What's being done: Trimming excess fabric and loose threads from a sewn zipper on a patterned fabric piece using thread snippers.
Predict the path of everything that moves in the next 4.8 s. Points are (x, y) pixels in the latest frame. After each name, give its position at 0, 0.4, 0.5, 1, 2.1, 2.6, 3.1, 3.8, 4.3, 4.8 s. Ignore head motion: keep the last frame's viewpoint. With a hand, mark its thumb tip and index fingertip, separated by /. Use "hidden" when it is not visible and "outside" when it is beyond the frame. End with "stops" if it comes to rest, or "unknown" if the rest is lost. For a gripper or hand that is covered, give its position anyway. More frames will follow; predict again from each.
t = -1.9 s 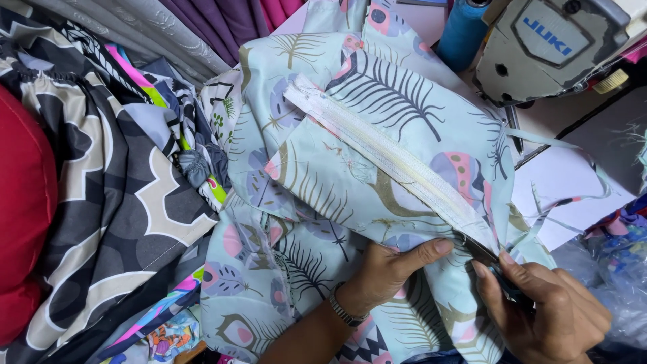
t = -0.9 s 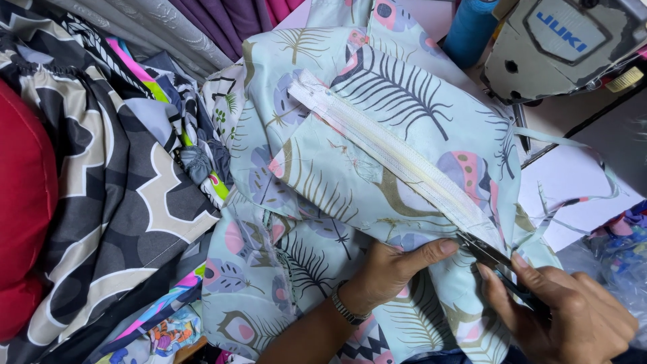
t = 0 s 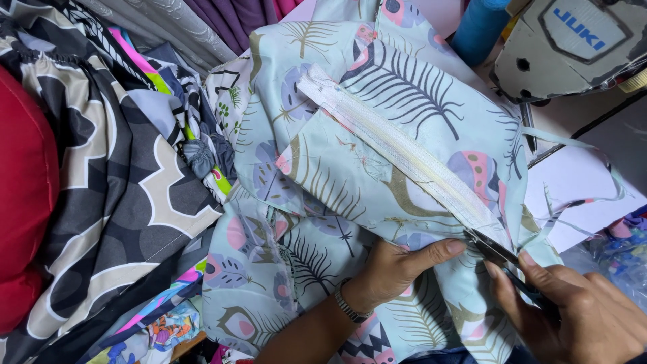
black and blue thread snippers: (508, 265) (510, 262) (509, 262) (512, 266) (512, 263) (508, 263) (508, 262) (507, 261) (509, 257) (499, 249)
left hand: (461, 245)/(462, 223) (463, 245)/(464, 222) (463, 245)/(465, 223) (461, 245)/(463, 220) (435, 229)/(427, 184) (435, 230)/(429, 186) (435, 228)/(431, 190) (439, 228)/(437, 191) (440, 228)/(440, 195) (441, 229)/(444, 197)
right hand: (494, 267)/(530, 262) (492, 262)/(525, 252) (491, 259)/(525, 248) (498, 267)/(530, 259) (487, 260)/(529, 250) (488, 259)/(521, 256) (487, 263)/(524, 249) (489, 259)/(522, 253) (492, 260)/(529, 248) (484, 247)/(516, 241)

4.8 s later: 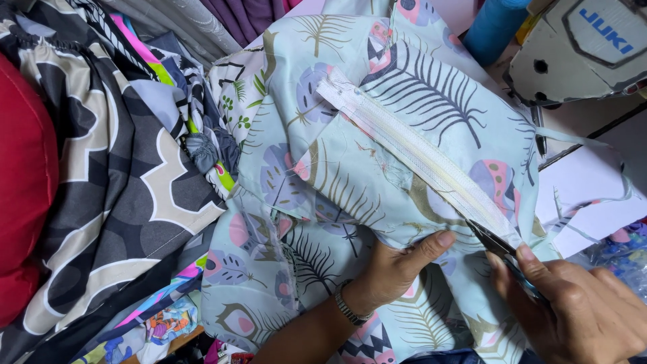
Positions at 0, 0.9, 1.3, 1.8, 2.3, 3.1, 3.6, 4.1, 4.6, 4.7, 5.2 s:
black and blue thread snippers: (510, 259) (507, 256) (509, 258) (506, 253) (511, 257) (510, 253) (502, 243) (506, 246) (513, 239) (557, 238) (500, 266)
left hand: (450, 236)/(454, 203) (451, 237)/(454, 204) (453, 237)/(457, 205) (453, 238)/(459, 210) (453, 240)/(460, 211) (456, 241)/(460, 210) (456, 242)/(464, 215) (456, 243)/(463, 213) (450, 239)/(459, 212) (444, 233)/(454, 209) (461, 240)/(448, 205)
right hand: (494, 255)/(527, 252) (492, 257)/(526, 249) (494, 265)/(532, 254) (493, 257)/(525, 247) (497, 265)/(533, 251) (497, 258)/(533, 249) (493, 246)/(519, 235) (492, 245)/(526, 239) (498, 244)/(528, 234) (540, 247)/(569, 221) (495, 278)/(508, 248)

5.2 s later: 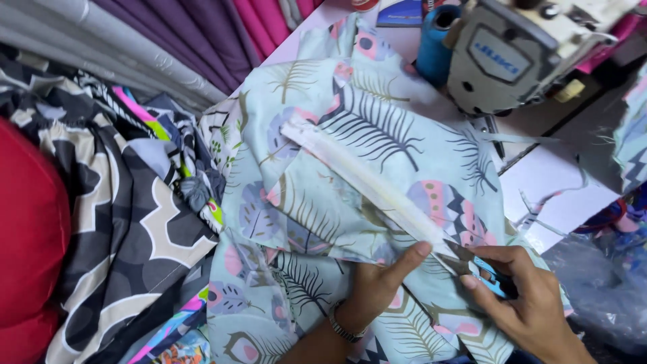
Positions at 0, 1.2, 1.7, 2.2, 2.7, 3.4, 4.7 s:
black and blue thread snippers: (475, 267) (477, 252) (479, 256) (515, 243) (507, 277) (493, 266) (488, 264)
left hand: (426, 246)/(413, 215) (434, 238)/(424, 218) (433, 238)/(423, 215) (409, 244)/(390, 211) (457, 263)/(424, 230) (455, 256)/(426, 221) (458, 258)/(434, 222)
right hand: (472, 279)/(480, 249) (468, 256)/(475, 246) (471, 260)/(476, 250) (524, 250)/(516, 245) (498, 279)/(495, 273) (480, 271)/(484, 270) (478, 268)/(480, 260)

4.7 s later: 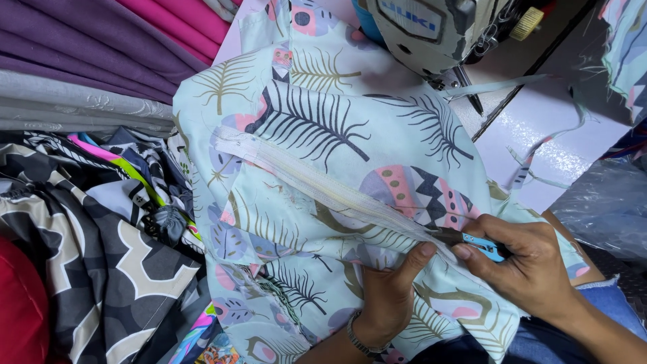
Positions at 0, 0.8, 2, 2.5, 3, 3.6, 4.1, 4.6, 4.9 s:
mint feather-print fabric with white zipper: (323, 205) (324, 204) (307, 203) (301, 204) (319, 203) (315, 199) (319, 200) (323, 200) (325, 201)
black and blue thread snippers: (469, 242) (485, 225) (453, 247) (498, 255) (506, 295) (524, 286) (522, 289) (520, 289) (517, 289)
left hand: (431, 243)/(405, 206) (425, 244)/(397, 208) (297, 257)/(282, 243) (346, 280)/(346, 249) (429, 272)/(435, 267) (434, 274)/(432, 237) (440, 280)/(430, 241) (459, 284)/(455, 265) (465, 283)/(462, 273)
right hand: (457, 249)/(461, 238) (489, 232)/(480, 243) (439, 259)/(435, 235) (483, 265)/(492, 243) (483, 297)/(525, 282) (497, 282)/(547, 276) (495, 285)/(542, 274) (487, 286)/(536, 279) (491, 291)/(527, 277)

